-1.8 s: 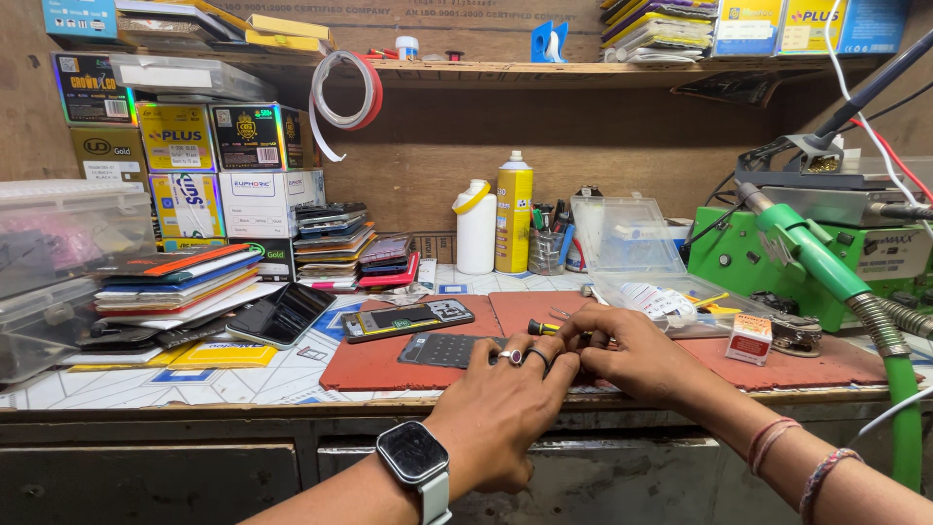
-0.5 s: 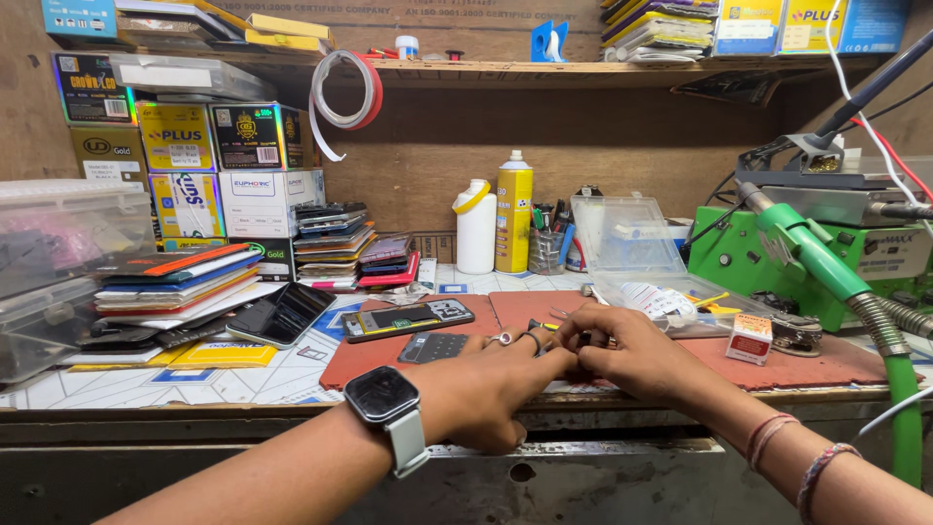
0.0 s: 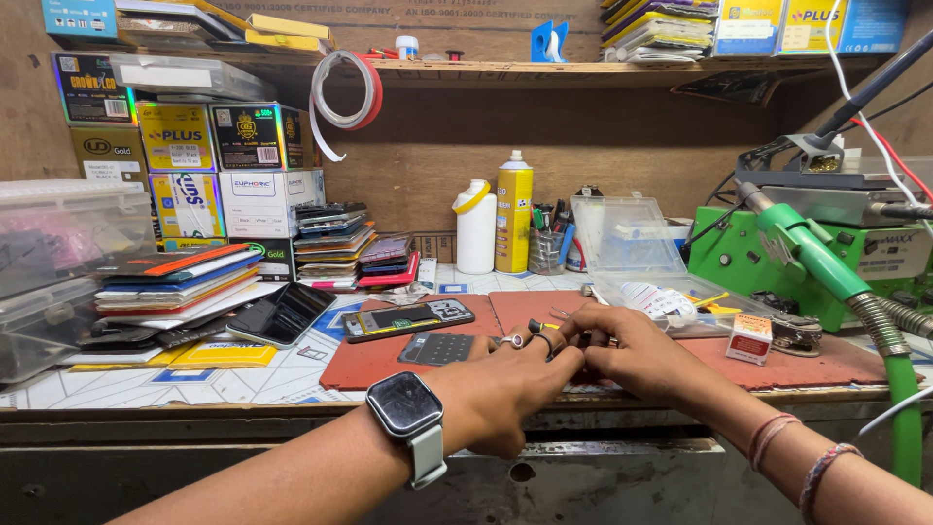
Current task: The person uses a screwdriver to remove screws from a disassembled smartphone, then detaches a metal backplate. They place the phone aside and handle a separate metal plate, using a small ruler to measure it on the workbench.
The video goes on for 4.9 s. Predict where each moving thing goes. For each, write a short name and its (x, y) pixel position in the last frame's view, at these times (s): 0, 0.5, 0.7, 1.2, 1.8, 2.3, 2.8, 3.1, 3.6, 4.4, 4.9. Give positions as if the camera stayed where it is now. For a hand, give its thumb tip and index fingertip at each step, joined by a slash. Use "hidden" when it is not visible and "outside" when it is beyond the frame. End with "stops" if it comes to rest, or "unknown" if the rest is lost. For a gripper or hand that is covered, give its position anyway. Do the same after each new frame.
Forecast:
metal tweezers with perforated handle: hidden hidden hidden (562, 317) (574, 323) (585, 286) (580, 367) (566, 396) (565, 389) (559, 387) (556, 390)
dark grey phone backplate: (445, 349) (442, 347) (442, 343) (515, 361) (502, 357) (502, 358) (503, 358) (502, 361) (429, 348) stops
left hand: (507, 445)/(567, 371) (502, 449)/(566, 380) (512, 437)/(571, 379) (547, 410)/(552, 366) (532, 384)/(540, 366) (529, 382)/(539, 366) (528, 383)/(540, 366) (535, 410)/(540, 372) (548, 440)/(543, 345) (547, 440)/(540, 350) (543, 423)/(540, 347)
right hand: (583, 358)/(564, 348) (585, 358)/(567, 348) (585, 359)/(567, 350) (583, 338)/(574, 326) (590, 327)/(589, 315) (585, 281)/(585, 283) (589, 373)/(585, 365) (581, 404)/(578, 399) (575, 404)/(579, 398) (555, 406)/(569, 397) (552, 378)/(562, 377)

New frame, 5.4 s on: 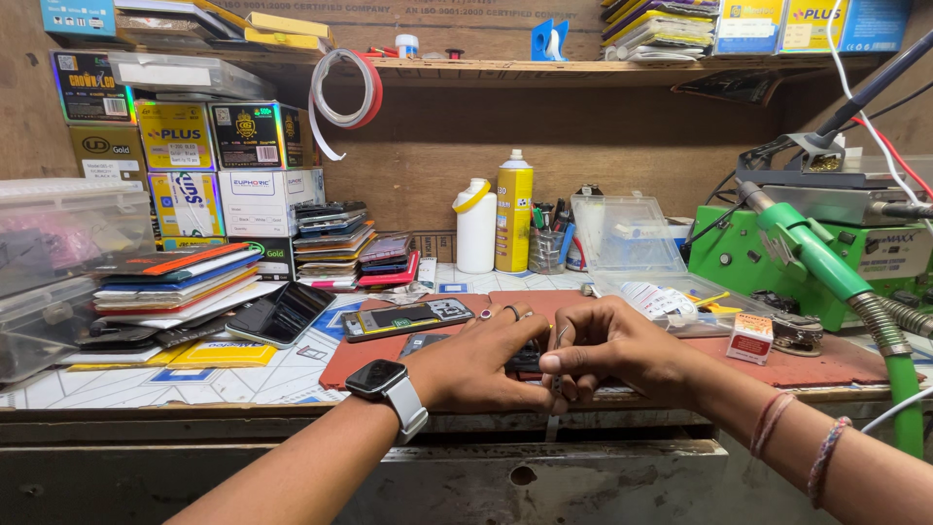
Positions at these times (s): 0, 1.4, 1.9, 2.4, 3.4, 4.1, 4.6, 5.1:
metal tweezers with perforated handle: (557, 382) (559, 381) (558, 381) (560, 392) (561, 392) (560, 390) (560, 385) (573, 360)
dark grey phone backplate: (429, 344) (429, 344) (430, 344) (431, 344) (507, 348) (516, 361) (523, 362) (512, 363)
left hand: (548, 406)/(546, 349) (551, 404)/(547, 343) (556, 407)/(551, 345) (556, 398)/(541, 353) (537, 376)/(540, 358) (516, 353)/(539, 347) (521, 353)/(542, 351) (518, 342)/(537, 361)
right hand: (550, 362)/(568, 368) (551, 358)/(570, 366) (549, 356)/(570, 363) (542, 347)/(562, 357) (547, 368)/(569, 373) (543, 365)/(564, 367) (549, 347)/(570, 354) (563, 315)/(579, 330)

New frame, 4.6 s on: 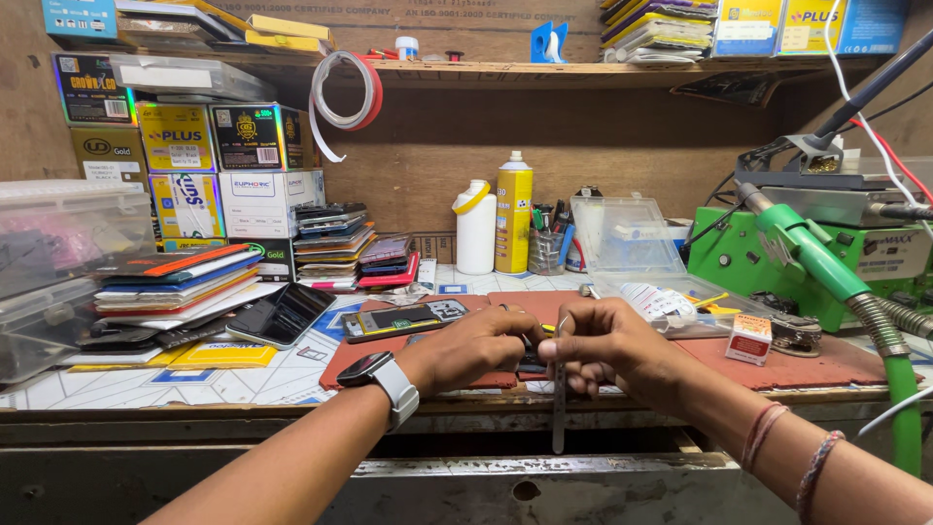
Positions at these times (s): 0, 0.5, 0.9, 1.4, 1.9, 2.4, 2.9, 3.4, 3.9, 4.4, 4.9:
metal tweezers with perforated handle: (560, 386) (573, 361) (568, 358) (572, 355) (570, 356) (570, 355) (571, 358) (573, 357) (569, 347) (566, 330) (586, 274)
dark grey phone backplate: (522, 363) (512, 363) (524, 366) (518, 365) (428, 346) (431, 346) (432, 347) (435, 349) (428, 345) (479, 354) (516, 360)
worn grey drawer with round hole: (539, 499) (539, 499) (539, 499) (539, 499) (539, 507) (539, 504) (537, 491) (529, 475) stops
left hand: (520, 354)/(541, 351) (517, 343)/(536, 362) (515, 367)/(538, 370) (527, 465)/(534, 361) (527, 494)/(544, 350) (532, 487)/(548, 341) (531, 471)/(545, 350) (523, 452)/(550, 347) (560, 402)/(542, 362) (484, 277)/(498, 310) (515, 345)/(512, 330)
right hand: (549, 348)/(570, 355) (562, 316)/(579, 330) (565, 308)/(578, 328) (569, 304)/(584, 323) (566, 308)/(577, 326) (560, 311)/(576, 328) (559, 312)/(573, 328) (562, 312)/(576, 328) (569, 300)/(583, 321) (587, 275)/(587, 301) (574, 274)/(575, 284)

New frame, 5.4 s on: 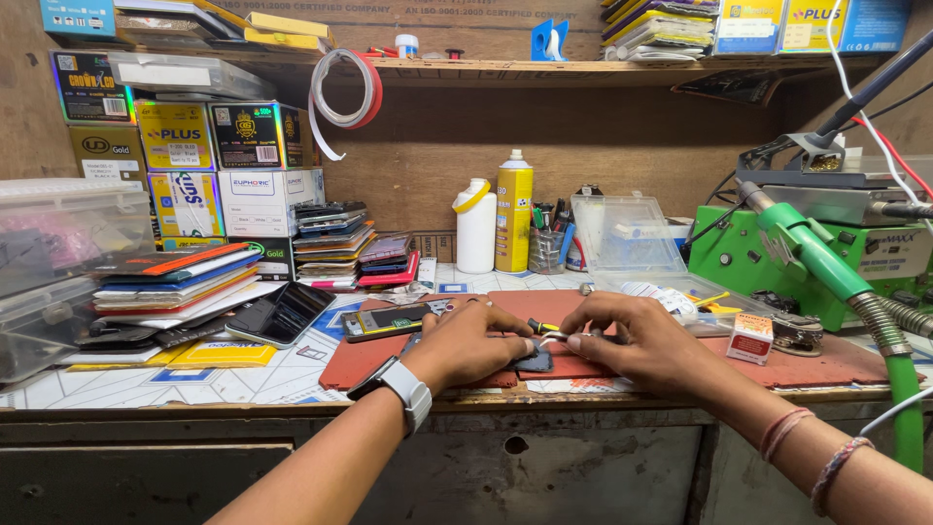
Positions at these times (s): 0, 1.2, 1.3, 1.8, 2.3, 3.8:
metal tweezers with perforated handle: (580, 337) (595, 343) (595, 343) (595, 342) (598, 338) (605, 335)
dark grey phone backplate: (522, 359) (522, 358) (522, 358) (522, 358) (522, 359) (493, 358)
left hand: (531, 352)/(526, 338) (530, 353)/(527, 338) (529, 353)/(528, 337) (531, 353)/(528, 338) (530, 351)/(530, 336) (513, 315)/(513, 302)

